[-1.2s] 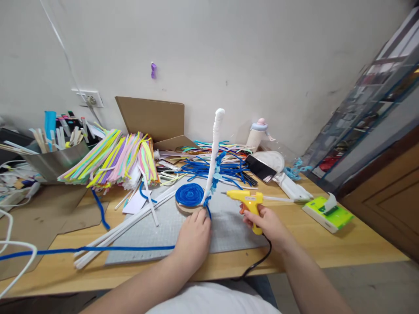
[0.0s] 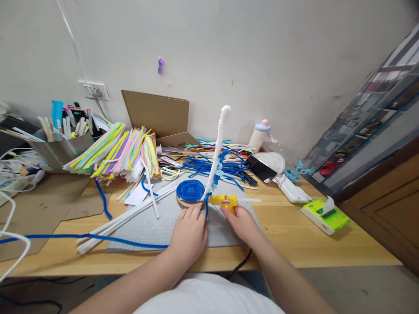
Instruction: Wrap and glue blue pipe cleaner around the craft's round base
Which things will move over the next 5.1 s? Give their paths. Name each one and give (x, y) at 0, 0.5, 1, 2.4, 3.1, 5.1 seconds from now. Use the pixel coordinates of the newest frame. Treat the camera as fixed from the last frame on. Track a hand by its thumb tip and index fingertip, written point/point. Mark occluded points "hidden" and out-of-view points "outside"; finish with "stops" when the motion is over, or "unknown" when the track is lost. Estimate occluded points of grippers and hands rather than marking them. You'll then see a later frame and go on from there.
yellow hot glue gun: (227, 202) (223, 208) (221, 212) (206, 214) (195, 211) (233, 219)
long blue pipe cleaner: (111, 239) (104, 245) (101, 246) (99, 248) (99, 243) (96, 235)
left hand: (205, 225)/(208, 217) (195, 229)/(198, 224) (194, 230)/(198, 223) (195, 231)/(197, 221) (196, 233)/(197, 223) (188, 224)/(195, 220)
right hand: (222, 206)/(220, 207) (219, 213)/(217, 212) (217, 217)/(217, 214) (204, 219)/(210, 222) (195, 217)/(196, 216) (226, 221)/(228, 230)

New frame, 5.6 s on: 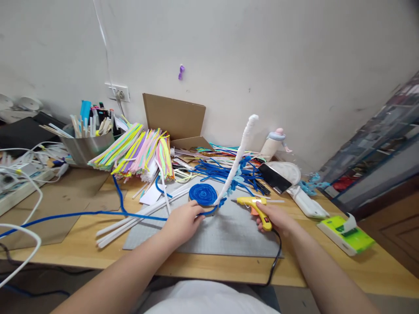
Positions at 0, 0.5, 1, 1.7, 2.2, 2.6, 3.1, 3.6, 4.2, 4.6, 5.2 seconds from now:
craft with round blue base and white stem: (203, 195) (203, 195) (203, 196) (203, 196) (204, 198) (205, 198) (206, 200) (206, 199) (210, 202) (209, 199) (207, 195)
long blue pipe cleaner: (118, 214) (122, 218) (121, 219) (119, 204) (117, 210) (119, 219) (120, 220) (121, 219) (122, 220) (120, 209) (123, 214)
left hand: (203, 217)/(209, 212) (206, 222)/(204, 227) (206, 223)/(204, 227) (195, 207)/(191, 211) (198, 208)/(194, 213) (199, 211)/(197, 217) (200, 210)/(197, 217) (199, 210)/(197, 216) (197, 210)/(195, 215) (197, 207)/(194, 207) (199, 206)/(196, 209)
right hand: (255, 201)/(255, 214) (216, 208)/(218, 216) (218, 213)/(219, 220) (219, 209)/(216, 198) (210, 217)/(213, 198) (214, 216)/(215, 197) (219, 206)/(217, 194) (219, 206)/(218, 193) (229, 221)/(225, 219) (222, 220)/(221, 210) (224, 209)/(218, 209)

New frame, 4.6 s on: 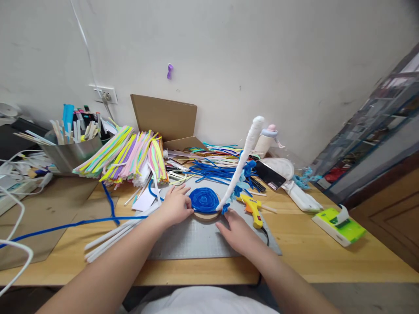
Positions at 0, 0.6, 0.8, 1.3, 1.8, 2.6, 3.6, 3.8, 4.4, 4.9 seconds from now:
left hand: (193, 211)/(190, 211) (195, 209)/(192, 212) (195, 209)/(192, 212) (196, 209)/(192, 212) (196, 210)/(192, 212) (203, 207)/(202, 207) (202, 207)/(202, 210) (202, 207)/(203, 209) (206, 205)/(206, 210) (206, 205)/(206, 209)
right hand: (218, 223)/(217, 212) (220, 211)/(214, 211) (208, 203)/(201, 204) (206, 205)/(200, 206) (207, 204)/(202, 207) (206, 206)/(205, 209) (211, 205)/(208, 208) (211, 204)/(209, 209) (218, 210)/(207, 204) (221, 220)/(211, 206)

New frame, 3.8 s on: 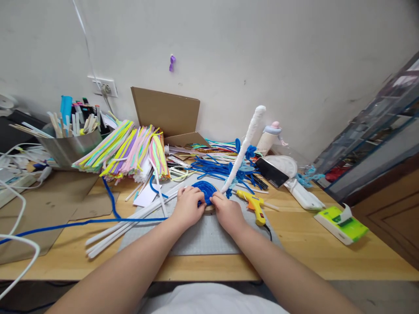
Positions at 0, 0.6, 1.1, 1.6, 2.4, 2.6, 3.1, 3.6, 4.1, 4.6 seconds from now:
left hand: (204, 203)/(205, 205) (208, 201)/(208, 207) (208, 202)/(208, 206) (209, 202)/(209, 207) (212, 201)/(209, 205) (212, 200)/(211, 202) (215, 202)/(215, 206) (213, 199)/(213, 201) stops
right hand: (213, 201)/(211, 206) (221, 207)/(209, 201) (224, 217)/(213, 202) (221, 218)/(210, 205) (231, 217)/(218, 204) (229, 217)/(216, 203) (229, 217)/(216, 203) (229, 217)/(217, 203) (224, 214)/(215, 202) (226, 217)/(214, 203)

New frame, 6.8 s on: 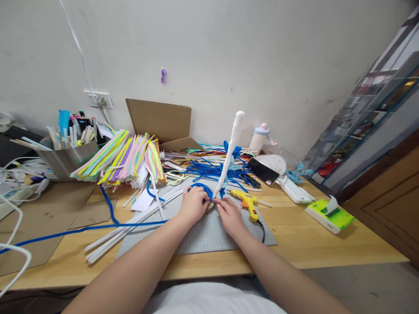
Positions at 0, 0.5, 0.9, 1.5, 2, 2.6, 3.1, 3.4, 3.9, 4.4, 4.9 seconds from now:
left hand: (208, 201)/(209, 204) (208, 201)/(209, 205) (208, 201)/(209, 204) (208, 200)/(209, 204) (208, 201)/(208, 204) (207, 201)/(209, 204) (203, 203)/(206, 203) (195, 201)/(196, 197) (193, 208)/(196, 207) (194, 211)/(198, 203) (202, 220)/(197, 196)
right hand: (220, 204)/(213, 200) (219, 202)/(215, 203) (219, 203)/(218, 208) (216, 202)/(214, 202) (222, 199)/(219, 201) (215, 203)/(214, 210) (214, 210)/(205, 200) (211, 209)/(204, 201) (204, 204)/(199, 205) (203, 202)/(202, 208) (204, 203)/(202, 207)

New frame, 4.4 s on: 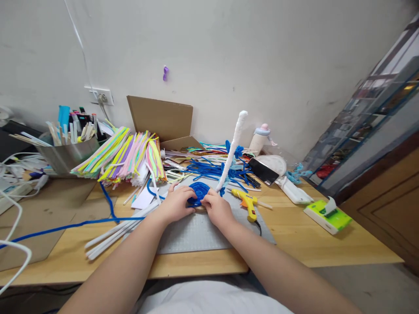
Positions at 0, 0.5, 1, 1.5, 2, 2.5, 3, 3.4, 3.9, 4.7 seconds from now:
yellow hot glue gun: (247, 201) (247, 201) (247, 201) (250, 197) (266, 197) (252, 209) (250, 213) (254, 205) (253, 204) (249, 204)
craft with round blue base and white stem: (199, 194) (199, 195) (203, 204) (207, 204) (210, 201) stops
long blue pipe cleaner: (111, 219) (110, 226) (109, 234) (116, 236) (120, 231) (123, 231) (127, 215) (126, 223) stops
left hand: (194, 210)/(198, 201) (202, 219)/(197, 194) (201, 225)/(197, 202) (201, 221)/(209, 195) (211, 216)/(208, 195) (216, 223)/(217, 215) (210, 216)/(210, 220) (215, 218)/(214, 219) (215, 218)/(214, 220) (211, 219)/(210, 222)
right hand: (203, 201)/(202, 206) (204, 201)/(202, 206) (235, 206)/(230, 204) (249, 205)/(255, 199) (268, 199)/(266, 200) (244, 214)/(242, 216) (242, 213)/(241, 226) (251, 201)/(246, 207) (250, 197)/(254, 214) (222, 216)/(212, 212)

